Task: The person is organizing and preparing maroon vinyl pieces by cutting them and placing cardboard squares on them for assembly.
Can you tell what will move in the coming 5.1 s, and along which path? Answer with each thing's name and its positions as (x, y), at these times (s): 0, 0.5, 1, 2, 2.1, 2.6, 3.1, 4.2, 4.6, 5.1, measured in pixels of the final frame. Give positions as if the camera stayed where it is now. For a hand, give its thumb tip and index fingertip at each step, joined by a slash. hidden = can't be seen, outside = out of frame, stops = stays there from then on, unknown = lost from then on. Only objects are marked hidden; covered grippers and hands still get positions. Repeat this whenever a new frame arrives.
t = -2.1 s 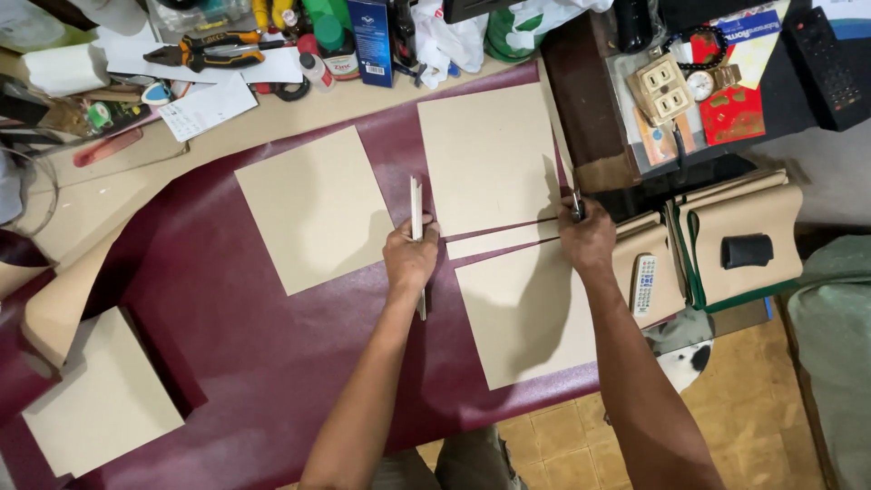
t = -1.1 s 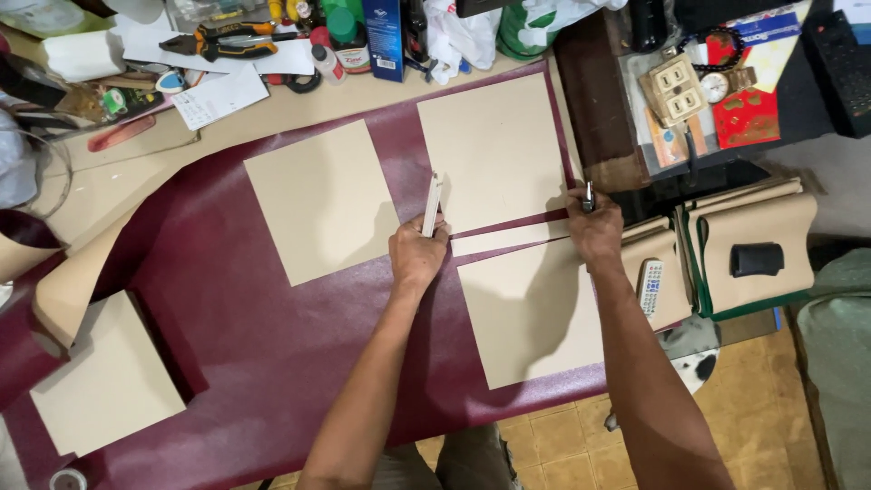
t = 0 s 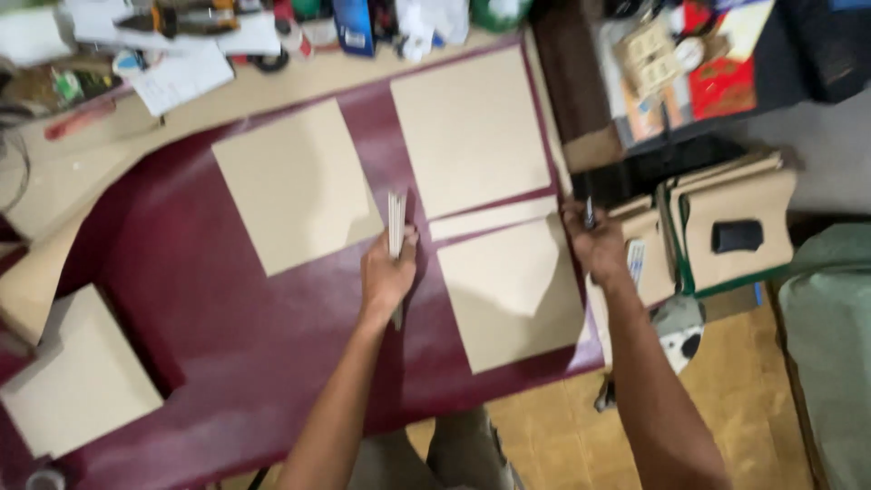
black-handled scissors: (589, 215) (579, 209) (578, 208) (634, 296) (638, 311) (632, 302) (553, 189) (555, 189) (554, 191) (561, 210)
bundle of cardboard strips: (396, 245) (420, 239) (418, 239) (420, 332) (436, 341) (403, 290) (420, 238) (423, 231) (422, 232) (394, 249)
left hand: (412, 235)/(412, 226) (435, 245)/(436, 236) (432, 242)/(432, 234) (443, 331)/(432, 324) (459, 349)/(443, 341) (419, 281)/(417, 282) (431, 249)/(431, 229) (426, 245)/(430, 221) (425, 243)/(427, 218) (394, 259)/(386, 224)
right hand: (570, 209)/(565, 201) (563, 208)/(558, 195) (555, 213)/(548, 201) (622, 291)/(620, 282) (626, 304)/(623, 296) (603, 296)/(600, 291) (548, 199)/(551, 173) (551, 199)/(551, 171) (552, 198)/(549, 171) (554, 217)/(554, 192)

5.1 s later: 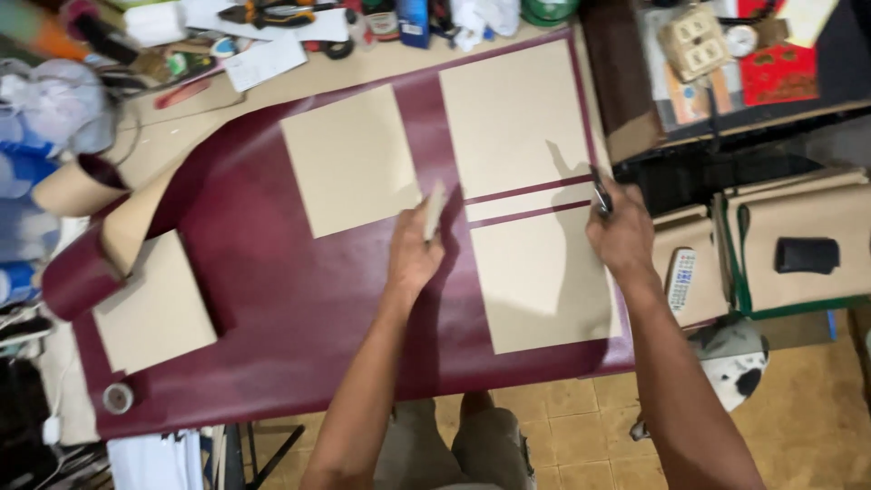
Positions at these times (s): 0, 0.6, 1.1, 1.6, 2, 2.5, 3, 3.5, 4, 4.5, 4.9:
black-handled scissors: (602, 197) (409, 202) (445, 195) (221, 317) (184, 338) (320, 353) (404, 372) (392, 370) (391, 363) (405, 368) (460, 341)
bundle of cardboard strips: (431, 220) (298, 246) (271, 264) (127, 342) (124, 336) (29, 217) (35, 199) outside (90, 352) (10, 261) (247, 305)
cardboard square: (154, 304) (154, 304) (154, 304) (154, 304) (132, 313) (259, 313) (346, 337) (342, 336) (345, 333) (356, 326) (403, 303)
maroon vinyl sheet: (327, 253) (327, 253) (327, 253) (327, 253) (327, 253) (293, 259) (318, 254) (168, 260) (298, 259) (286, 259) (315, 250)
left hand: (431, 230)/(426, 196) (293, 226)/(288, 215) (271, 249)/(284, 238) (133, 352)/(117, 346) (130, 345)/(119, 338) (40, 216)/(7, 173) (69, 178)/(77, 153) outside (96, 358)/(83, 334) (23, 271)/outside (245, 311)/(250, 297)
right hand: (593, 204)/(596, 180) (387, 204)/(397, 201) (420, 201)/(436, 205) (204, 325)/(213, 319) (156, 344)/(180, 340) (298, 351)/(313, 366) (381, 377)/(390, 385) (370, 378)/(379, 391) (372, 376)/(383, 385) (382, 360)/(393, 370) (438, 338)/(453, 338)

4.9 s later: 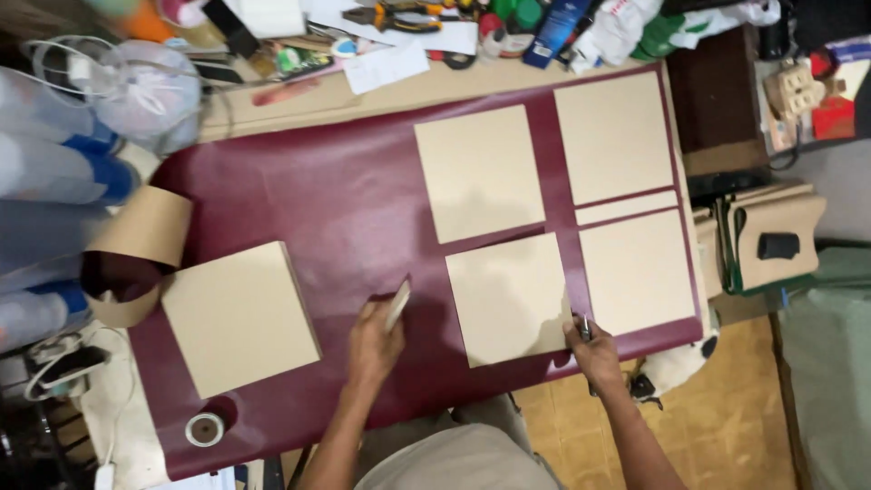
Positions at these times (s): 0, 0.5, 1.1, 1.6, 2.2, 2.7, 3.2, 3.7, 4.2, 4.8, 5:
black-handled scissors: (584, 328) (557, 225) (562, 212) (559, 210) (596, 291) (600, 359) (600, 361) (603, 364) (591, 368) (629, 328) (603, 264)
bundle of cardboard strips: (395, 310) (437, 241) (456, 225) (455, 226) (446, 298) (468, 363) (468, 360) (473, 364) (529, 419) (425, 347) (419, 310)
cardboard square: (480, 174) (482, 172) (498, 158) stops
narrow cardboard strip: hidden hidden hidden hidden hidden hidden hidden hidden hidden (548, 311) (529, 245)
left hand: (394, 317)/(395, 303) (442, 248)/(438, 226) (456, 236)/(457, 208) (458, 234)/(455, 208) (460, 288)/(452, 280) (479, 363)/(476, 347) (479, 364)/(475, 349) (483, 367)/(482, 347) (550, 386)/(544, 378) (453, 339)/(441, 337) (429, 301)/(427, 293)
right hand: (565, 327)/(570, 327) (550, 235)/(552, 215) (561, 218)/(560, 198) (558, 219)/(560, 197) (580, 283)/(577, 290) (588, 357)/(587, 335) (589, 360)/(588, 339) (591, 361)/(590, 341) (567, 370)/(563, 356) (596, 303)/(596, 301) (583, 246)/(583, 245)

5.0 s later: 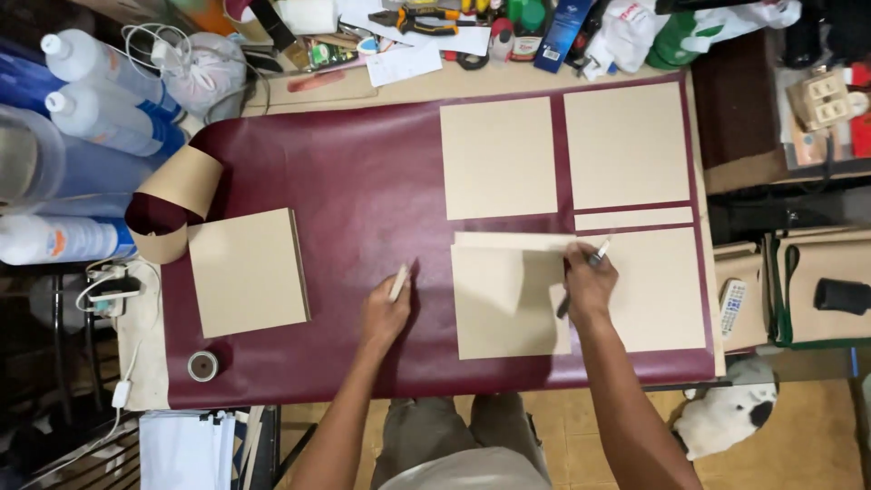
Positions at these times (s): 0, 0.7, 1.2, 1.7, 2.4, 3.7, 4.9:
black-handled scissors: (588, 269) (576, 237) (576, 241) (572, 214) (568, 213) (584, 252) (578, 244)
bundle of cardboard strips: (397, 289) (431, 266) (429, 270) (440, 230) (441, 231) (424, 271) (423, 268)
left hand: (408, 281)/(409, 275) (436, 264)/(445, 234) (437, 265)/(445, 235) (440, 238)/(445, 208) (442, 238)/(449, 208) (434, 259)/(446, 230) (436, 258)/(446, 226)
right hand: (569, 248)/(570, 247) (561, 237)/(561, 223) (565, 242)/(564, 229) (561, 214)/(564, 196) (557, 215)/(563, 196) (567, 249)/(571, 229) (566, 248)/(571, 222)

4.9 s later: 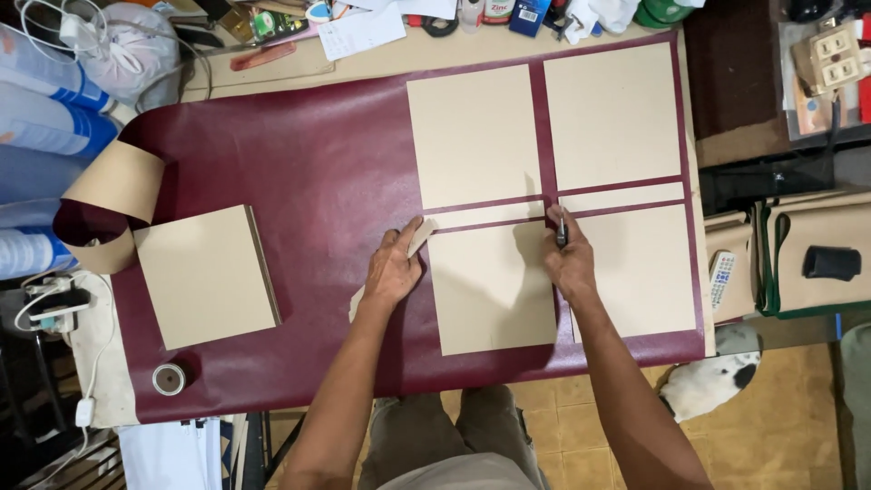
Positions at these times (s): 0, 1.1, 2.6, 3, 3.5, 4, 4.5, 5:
black-handled scissors: (562, 231) (564, 224) (599, 368) (578, 349) (577, 352) (578, 349) (600, 364) (575, 354)
bundle of cardboard strips: (396, 265) (406, 252) (419, 363) (426, 365) (430, 375) stops
left hand: (410, 254)/(419, 219) (413, 248)/(418, 209) (428, 361)/(432, 349) (435, 367)/(440, 352) (439, 378)/(444, 360) (437, 373)/(442, 357) (433, 375)/(438, 359) (438, 381)/(443, 361)
right hand: (549, 236)/(553, 207) (549, 224)/(554, 196) (568, 354)/(573, 351) (556, 349)/(561, 341) (559, 353)/(562, 344) (555, 348)/(561, 339) (573, 347)/(577, 341) (553, 355)/(559, 348)

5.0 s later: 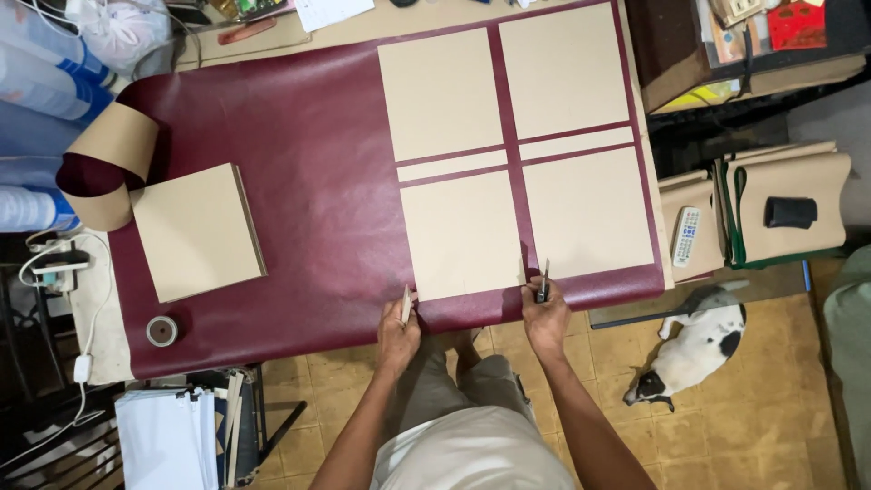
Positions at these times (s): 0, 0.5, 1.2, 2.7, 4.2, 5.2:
black-handled scissors: (543, 289) (545, 289) (548, 229) (504, 127) (518, 165) (517, 167)
bundle of cardboard strips: (406, 310) (406, 309) (379, 245) (373, 195) (370, 220) (370, 221)
left hand: (414, 314)/(418, 298) (413, 315)/(418, 298) (382, 250)/(384, 236) (389, 180)/(394, 148) (387, 211)/(398, 177) (387, 212)/(398, 178)
right hand: (523, 291)/(529, 285) (525, 288)/(528, 280) (532, 225)/(535, 215) (496, 131)/(496, 113) (508, 168)/(508, 149) (507, 170)/(507, 150)

